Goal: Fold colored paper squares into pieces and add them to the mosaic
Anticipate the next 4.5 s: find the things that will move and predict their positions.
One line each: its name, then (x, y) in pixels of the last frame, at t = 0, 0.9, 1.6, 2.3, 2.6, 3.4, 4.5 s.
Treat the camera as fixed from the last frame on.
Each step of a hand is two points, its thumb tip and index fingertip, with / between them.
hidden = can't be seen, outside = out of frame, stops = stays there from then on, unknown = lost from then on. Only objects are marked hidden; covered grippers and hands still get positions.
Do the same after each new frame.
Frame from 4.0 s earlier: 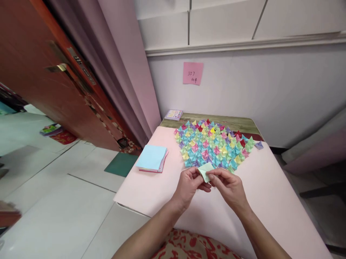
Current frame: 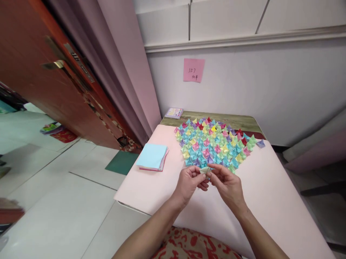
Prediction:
light green origami piece: (205, 170) (210, 174) (207, 179) (206, 176) (205, 173) (206, 178) (198, 185)
left hand: (209, 175)/(205, 176) (212, 178)/(212, 179) (208, 178)/(207, 184) (207, 173)/(203, 170) (208, 176)/(204, 169) (202, 173)/(204, 173) (197, 178)/(198, 183)
right hand: (209, 173)/(209, 166) (210, 179)/(210, 168) (208, 181)/(206, 183) (211, 175)/(209, 175) (212, 174)/(209, 173) (211, 182)/(207, 177) (199, 192)/(198, 197)

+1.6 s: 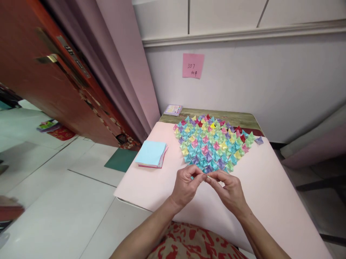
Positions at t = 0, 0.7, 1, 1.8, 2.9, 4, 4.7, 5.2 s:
light green origami piece: (206, 175) (205, 172) (204, 169) (205, 174) (196, 181) (226, 174) (211, 185) (213, 179)
left hand: (206, 173)/(205, 180) (205, 169)/(201, 167) (206, 172)/(203, 166) (201, 170)/(203, 169) (196, 174)/(196, 179) (181, 173)/(181, 170) (177, 171)/(178, 168) (177, 171)/(179, 169)
right hand: (206, 177)/(205, 179) (209, 172)/(208, 171) (210, 170)/(207, 170) (209, 178)/(206, 173) (198, 188)/(197, 193) (232, 183)/(230, 182) (215, 195)/(213, 194) (215, 186)/(215, 186)

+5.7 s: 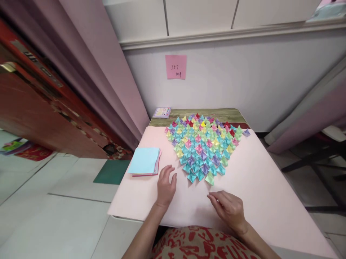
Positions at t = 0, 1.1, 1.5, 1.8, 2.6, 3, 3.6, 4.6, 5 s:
light blue paper square: (144, 160) (142, 160) (141, 160) (138, 161) (130, 157) (204, 192) (200, 187) (214, 145) (214, 152)
left hand: (174, 175)/(175, 171) (149, 162)/(147, 162) (145, 164)/(147, 164) (138, 165)/(138, 165) (130, 167)/(131, 163) (199, 216)/(209, 212) (196, 186)/(191, 173) (208, 147)/(193, 139) (214, 161)/(206, 159)
right hand: (211, 195)/(210, 196) (204, 209)/(203, 210) (204, 210)/(203, 211) (204, 211)/(203, 212) (206, 215)/(202, 212) (213, 192)/(206, 179) (215, 189)/(211, 174) (218, 140)/(216, 139) (219, 143)/(215, 142)

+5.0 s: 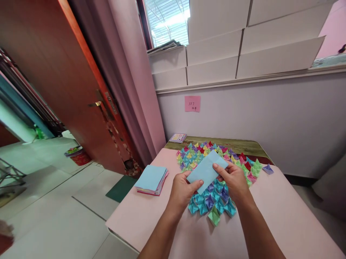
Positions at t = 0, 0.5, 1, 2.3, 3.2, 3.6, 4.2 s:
light blue paper square: (207, 171) (186, 170) (192, 176) (197, 179) (199, 175) stops
left hand: (206, 180)/(201, 179) (191, 172)/(193, 173) (197, 176)/(199, 181) (192, 175)/(193, 174) (198, 180)/(197, 178) (200, 181)/(199, 179) (202, 180)/(200, 183)
right hand: (213, 164)/(214, 164) (197, 173)/(196, 172) (212, 182)/(205, 179) (199, 181)/(203, 185) (204, 178)/(204, 173) (202, 180)/(201, 174) (202, 179)/(202, 175)

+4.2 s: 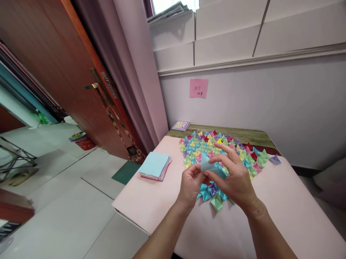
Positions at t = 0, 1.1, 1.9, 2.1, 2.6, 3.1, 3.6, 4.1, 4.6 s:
light blue paper square: (208, 165) (202, 164) (209, 174) (211, 176) (208, 174) (208, 171) (208, 171) (214, 173) (216, 179)
left hand: (210, 169)/(207, 172) (209, 169)/(207, 176) (207, 174)/(208, 174) (209, 177)/(212, 176) (204, 172)/(206, 173) (203, 170)/(204, 171) (204, 171)/(203, 173) (210, 181)/(214, 178) (208, 191)/(216, 176)
right hand: (210, 169)/(211, 165) (211, 166)/(204, 159) (211, 171)/(213, 175) (210, 174)/(217, 174) (212, 174)/(210, 171) (214, 170)/(210, 171) (212, 176)/(211, 165) (211, 177)/(210, 170) (215, 177)/(208, 168)

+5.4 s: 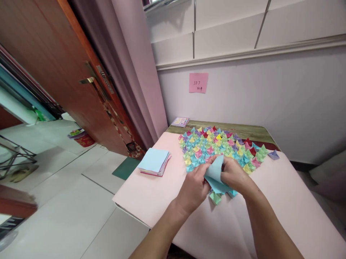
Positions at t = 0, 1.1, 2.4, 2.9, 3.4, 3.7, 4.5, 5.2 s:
light blue paper square: (216, 174) (202, 162) (203, 160) (204, 163) (202, 167) (204, 167) (204, 161) (200, 161)
left hand: (209, 183)/(217, 168) (199, 161)/(199, 164) (201, 162)/(205, 161) (204, 167)/(195, 152) (205, 167)/(203, 167) (200, 162)/(203, 167) (206, 164)/(203, 169) (204, 165)/(201, 168)
right hand: (213, 174)/(207, 166) (209, 163)/(213, 166) (206, 167)/(205, 161) (206, 166)/(206, 162) (205, 168)/(205, 167) (207, 165)/(208, 168) (208, 164)/(210, 157) (208, 165)/(204, 157)

